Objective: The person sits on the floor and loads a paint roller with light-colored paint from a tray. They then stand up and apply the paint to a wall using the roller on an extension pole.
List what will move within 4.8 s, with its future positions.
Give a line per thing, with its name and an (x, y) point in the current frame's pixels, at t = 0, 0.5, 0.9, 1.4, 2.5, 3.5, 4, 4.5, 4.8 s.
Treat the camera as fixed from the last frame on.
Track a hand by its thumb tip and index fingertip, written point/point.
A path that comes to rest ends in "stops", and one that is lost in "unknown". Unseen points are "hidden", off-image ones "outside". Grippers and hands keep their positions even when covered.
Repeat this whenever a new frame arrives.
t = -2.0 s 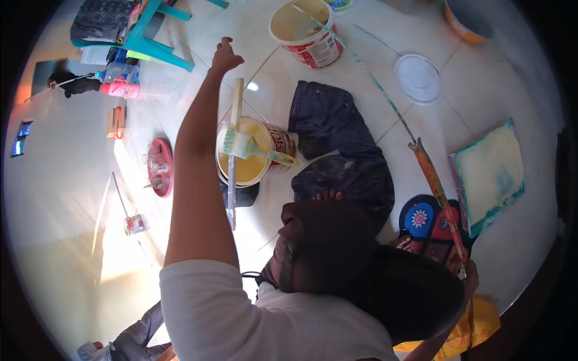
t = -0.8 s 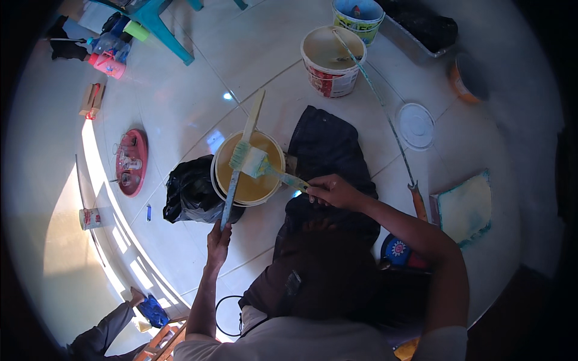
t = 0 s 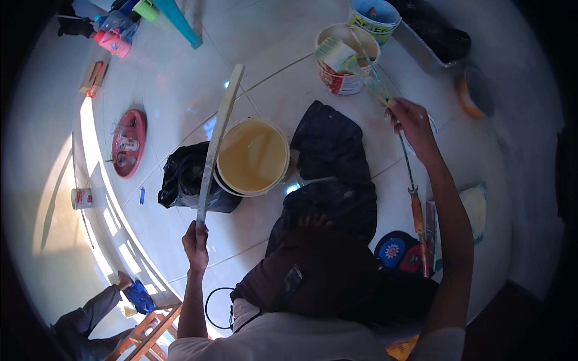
flat wooden stirring stick: (216, 144) (212, 140) (216, 126) (412, 122) (460, 295) (462, 280) (456, 279) (457, 278) (452, 267)
green-stained paintbrush: (359, 72) (349, 58) (349, 58) hidden hidden hidden hidden hidden hidden
left hand: (198, 223)/(205, 234) (196, 222)/(205, 235) (198, 210)/(207, 223) (316, 160)/(308, 162) (399, 295)/(423, 274) (404, 294)/(420, 271) (403, 294)/(420, 271) stops
right hand: (387, 102)/(380, 109) (355, 60)/(359, 63) (346, 51)/(354, 49) (417, 220)/(432, 197) (456, 305)/(455, 302) (459, 293)/(458, 289) (453, 294)/(451, 290) (456, 293)/(455, 288) (454, 282)/(451, 277)

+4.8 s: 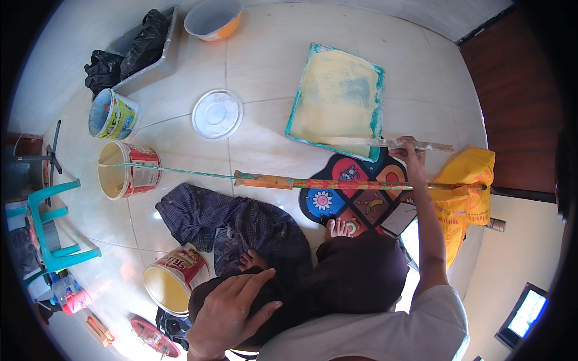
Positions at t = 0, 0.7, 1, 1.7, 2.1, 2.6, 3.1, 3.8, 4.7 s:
flat wooden stirring stick: (381, 143) (406, 145) (396, 141) (381, 140) (381, 138) (380, 116) (419, 142) (406, 112) (396, 97)
right hand: (406, 141)/(400, 139) (432, 140)/(426, 140) (421, 139)/(415, 138) (407, 136)/(400, 137) (406, 138)/(399, 136) (410, 125)/(403, 122) (442, 138)/(436, 138) (398, 110)/(400, 111) (412, 92)/(407, 97)

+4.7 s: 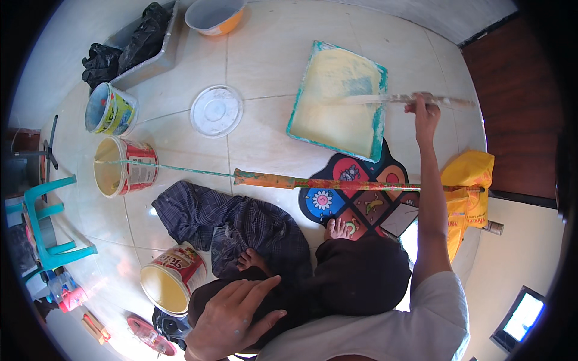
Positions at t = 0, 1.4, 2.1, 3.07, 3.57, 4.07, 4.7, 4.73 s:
flat wooden stirring stick: (400, 98) (400, 145) (399, 151) (405, 147) (413, 146) (402, 124) (429, 135) (427, 135)
right hand: (417, 94)/(411, 99) (423, 147)/(420, 147) (418, 148)/(414, 149) (423, 143)/(420, 144) (431, 139)/(429, 142) (410, 114)/(408, 119) (417, 125)/(422, 136) (416, 125)/(422, 135)

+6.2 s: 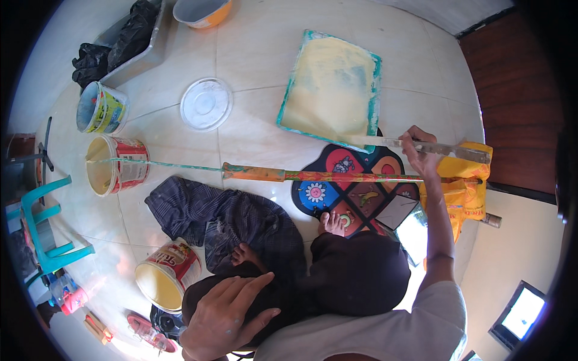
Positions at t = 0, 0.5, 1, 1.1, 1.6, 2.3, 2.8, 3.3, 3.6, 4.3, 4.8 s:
flat wooden stirring stick: (411, 145) (415, 146) (414, 141) (419, 139) (392, 130) (397, 129) (386, 120) (377, 114) (373, 110) (383, 130) (383, 130)
right hand: (407, 133)/(409, 144) (410, 132)/(408, 142) (409, 127)/(405, 138) (411, 125)/(407, 135) (396, 120)/(390, 129) (394, 117)/(388, 124) (394, 112)/(387, 118) (391, 106)/(385, 111) (385, 105)/(378, 110) (391, 120)/(384, 127) (392, 121)/(385, 127)

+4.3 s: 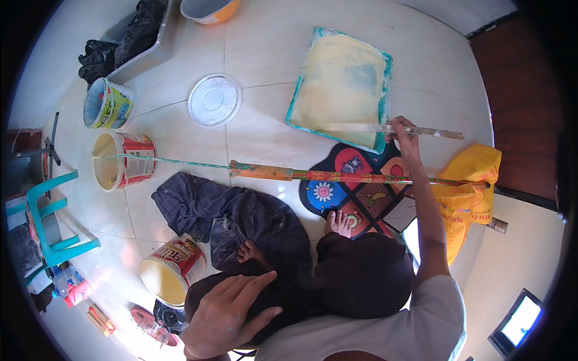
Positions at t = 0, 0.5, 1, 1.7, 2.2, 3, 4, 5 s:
flat wooden stirring stick: (388, 128) (388, 129) (390, 127) (414, 130) (417, 127) (429, 120) (421, 117) (424, 142)
right hand: (396, 118)/(389, 125) (397, 119)/(390, 126) (399, 117)/(392, 124) (424, 122)/(417, 128) (425, 118)/(419, 125) (420, 109)/(420, 118) (403, 111)/(405, 121) (406, 132)/(412, 137)

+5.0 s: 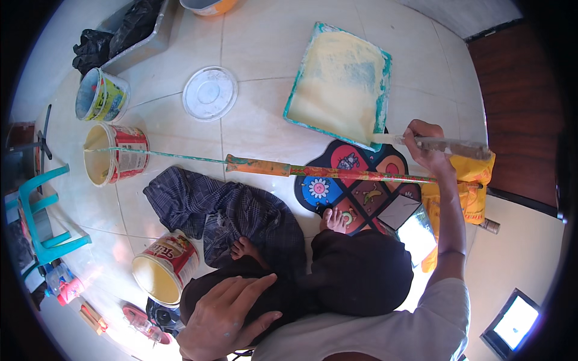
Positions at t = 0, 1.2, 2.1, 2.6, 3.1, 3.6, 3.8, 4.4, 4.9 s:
flat wooden stirring stick: (424, 143) (423, 129) (384, 134) (405, 139) (389, 123) (407, 144) (409, 136) (397, 140) (393, 139)
right hand: (407, 132)/(413, 138) (404, 119)/(405, 128) (393, 127)/(384, 131) (413, 133)/(405, 136) (404, 120)/(395, 122) (417, 137)/(409, 140) (421, 133)/(413, 136) (414, 135)/(406, 139) (407, 133)/(399, 137)

